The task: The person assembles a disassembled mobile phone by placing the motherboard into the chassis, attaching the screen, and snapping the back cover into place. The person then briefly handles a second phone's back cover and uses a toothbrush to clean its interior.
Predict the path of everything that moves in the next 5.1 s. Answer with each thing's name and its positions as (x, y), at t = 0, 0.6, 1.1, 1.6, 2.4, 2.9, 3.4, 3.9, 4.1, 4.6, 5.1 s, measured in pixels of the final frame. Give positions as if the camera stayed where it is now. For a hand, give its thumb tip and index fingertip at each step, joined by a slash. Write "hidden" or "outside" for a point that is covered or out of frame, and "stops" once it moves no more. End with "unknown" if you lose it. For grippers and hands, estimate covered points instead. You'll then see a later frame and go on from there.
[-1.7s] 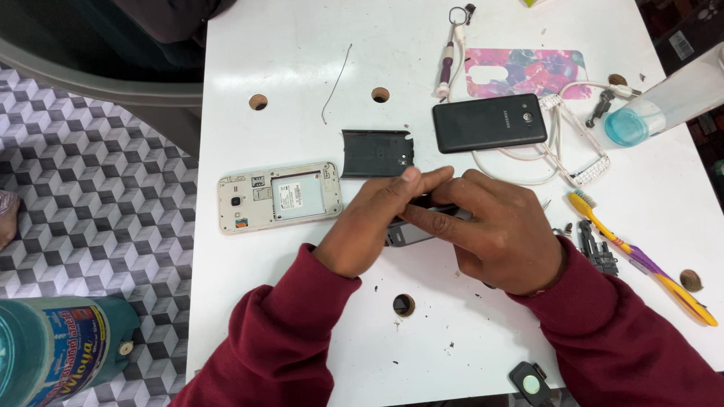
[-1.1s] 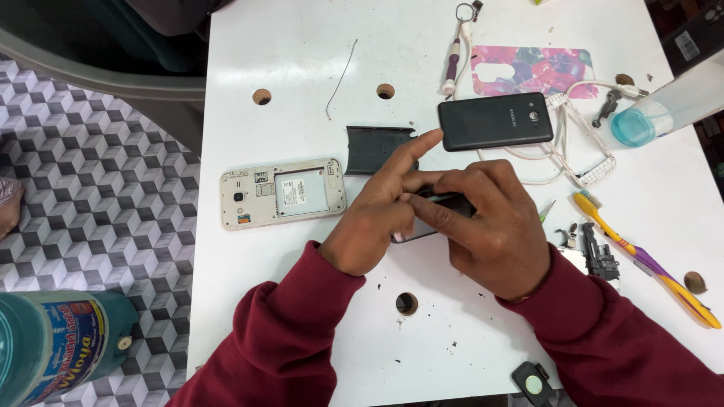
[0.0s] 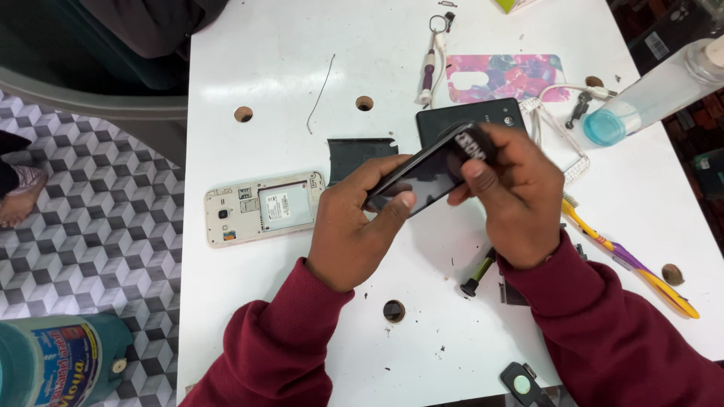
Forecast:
small black phone: (430, 172) (421, 181) (426, 153) (423, 168) (432, 197) (418, 178) (420, 183) (432, 179) (430, 171) (425, 175) (434, 199)
left hand: (410, 199)/(409, 165) (378, 182)/(392, 171) (383, 181)/(361, 131) (386, 183)/(378, 150) (419, 185)/(413, 171) (398, 181)/(386, 175) (409, 187)/(392, 179) (407, 203)/(413, 174) (388, 185)/(394, 157) (410, 196)/(387, 158) (432, 222)/(427, 202)
right hand: (470, 162)/(467, 134) (470, 178)/(472, 172) (496, 158)/(475, 149) (469, 177)/(453, 151) (448, 188)/(442, 173) (455, 188)/(453, 153) (443, 194)/(450, 172) (455, 180)/(469, 156) (480, 167)/(476, 150) (455, 178)/(470, 131) (452, 197)/(449, 174)

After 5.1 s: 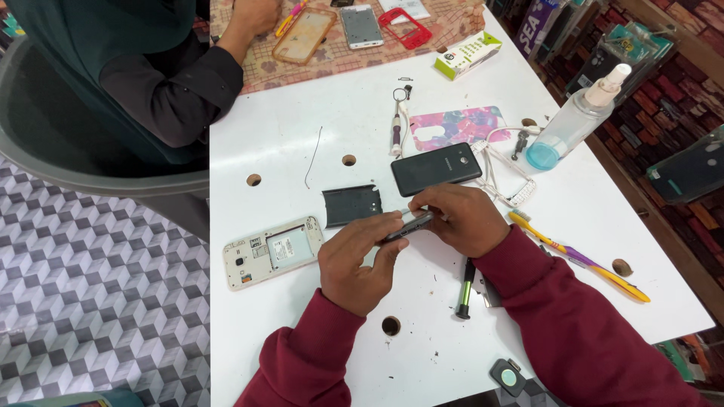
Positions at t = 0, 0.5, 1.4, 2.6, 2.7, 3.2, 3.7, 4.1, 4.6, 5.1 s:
small black phone: (407, 224) (404, 220) (410, 223) (382, 245) (380, 247) (360, 220) (320, 206) (315, 207) (350, 215) (350, 212)
black phone back cover: (352, 205) (352, 205) (352, 205) (352, 205) (352, 205) (352, 205) (373, 199) (392, 213) (377, 229) (381, 222)
left hand: (405, 239)/(398, 222) (402, 230)/(387, 214) (396, 243)/(394, 216) (371, 211)/(389, 232) (368, 212)/(387, 235) (357, 205)/(363, 204) (300, 192)/(315, 169) (282, 197)/(315, 175) (370, 215)/(358, 192) (362, 214)/(357, 194)
right hand: (424, 223)/(418, 205) (417, 228)/(412, 208) (456, 189)/(439, 174) (408, 247)/(408, 228) (409, 240)/(409, 229) (450, 182)/(442, 172) (389, 262)/(375, 214) (410, 235)/(407, 229) (403, 228)/(392, 209) (384, 271)/(393, 183)

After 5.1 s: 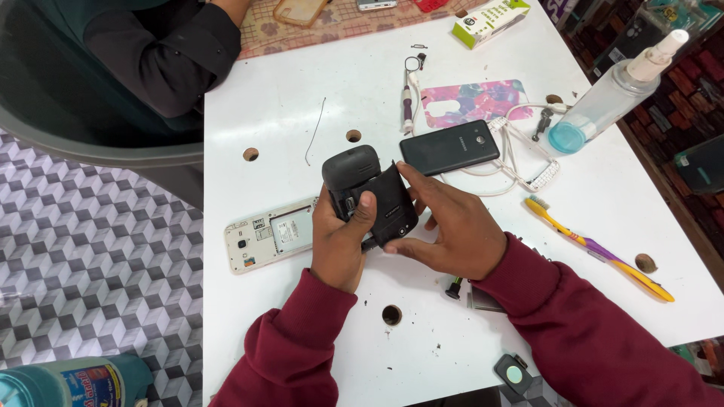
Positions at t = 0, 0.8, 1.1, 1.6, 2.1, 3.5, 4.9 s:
small black phone: (354, 190) (364, 203) (378, 208) (371, 205) (368, 204) (385, 214) (377, 221)
black phone back cover: (387, 206) (400, 205) (396, 223) (392, 229) (381, 230) (391, 223) (392, 289)
left hand: (367, 193)/(363, 171) (336, 185)/(373, 169) (359, 194)/(385, 182) (335, 187)/(375, 180) (349, 188)/(375, 173) (351, 200)/(360, 158) (334, 190)/(360, 167)
right hand: (389, 255)/(402, 160) (405, 237)/(394, 165) (433, 218)/(371, 219) (422, 228)/(374, 203) (412, 231)/(378, 195) (390, 242)/(386, 183) (416, 239)/(388, 228)

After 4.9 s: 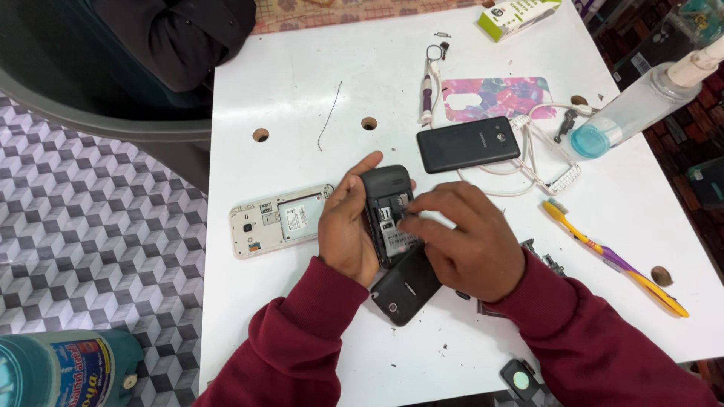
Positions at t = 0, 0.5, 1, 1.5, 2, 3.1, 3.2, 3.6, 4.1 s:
small black phone: (393, 215) (388, 214) (387, 211) (390, 214) (390, 215) (393, 206) (393, 203) (394, 194) (407, 210)
black phone back cover: (407, 286) (397, 295) (444, 207) (428, 216) (414, 228) (393, 227) (393, 223) (397, 212) (407, 227)
left hand: (351, 180)/(380, 159) (351, 176)/(377, 156) (348, 171)/(378, 152) (354, 174)/(381, 156) (356, 175)/(383, 157) (353, 175)/(391, 155) (356, 175)/(392, 151) (396, 195)/(395, 158) (406, 207)/(410, 177)
right hand: (434, 237)/(407, 224) (392, 329)/(373, 256) (443, 239)/(438, 194) (425, 257)/(420, 212) (414, 268)/(406, 222) (407, 256)/(400, 214) (408, 251)/(401, 206) (410, 233)/(409, 181) (427, 206)/(423, 172)

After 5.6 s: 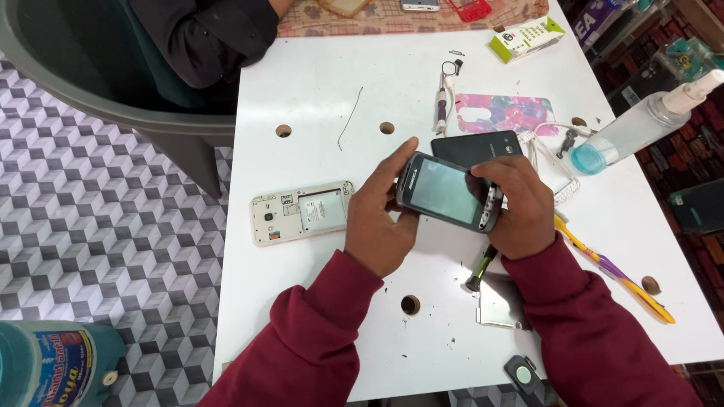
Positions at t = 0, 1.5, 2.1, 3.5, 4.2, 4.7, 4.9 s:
small black phone: (448, 192) (426, 200) (431, 205) (399, 210) (432, 197) (442, 198) (447, 203)
left hand: (413, 207)/(413, 142) (437, 203)/(422, 147) (459, 234)/(449, 190) (382, 173)/(408, 188) (433, 204)/(420, 186) (443, 213)/(428, 177) (445, 214)/(438, 189)
right hand: (471, 183)/(479, 166) (431, 237)/(420, 178) (433, 239)/(424, 194) (427, 237)/(435, 225) (438, 211)/(445, 199) (441, 211)/(449, 187) (444, 212)/(454, 197)

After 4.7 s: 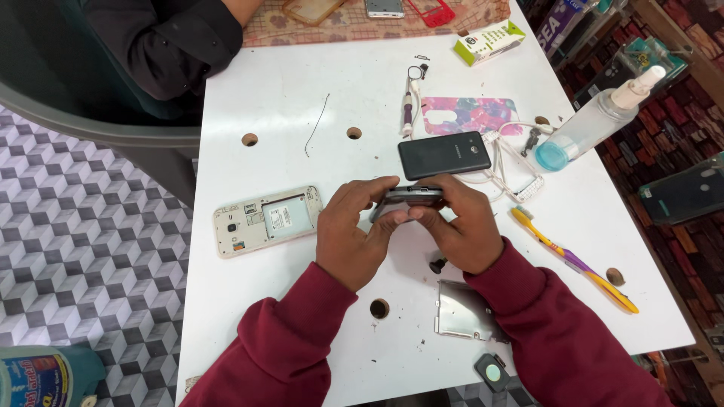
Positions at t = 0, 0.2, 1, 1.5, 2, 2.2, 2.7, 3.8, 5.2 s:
small black phone: (408, 199) (414, 204) (418, 190) (396, 199) (395, 208) (392, 209) (393, 205) (447, 193) (404, 208)
white phone with open back: (268, 222) (268, 222) (268, 222) (268, 222) (268, 222) (268, 222) (268, 222) (268, 222) (307, 248)
left hand: (409, 214)/(393, 179) (411, 215)/(403, 190) (411, 211)/(390, 183) (390, 201)/(377, 179) (385, 210)/(385, 199) (386, 211)/(387, 199) (404, 213)/(391, 191) (372, 182)/(350, 164) (374, 217)/(380, 212)
right hand: (409, 212)/(416, 189) (412, 213)/(421, 198) (463, 175)/(470, 154) (418, 204)/(420, 188) (406, 218)/(412, 195) (408, 217)/(412, 202) (413, 210)/(412, 190) (466, 162)/(484, 125) (415, 234)/(422, 191)

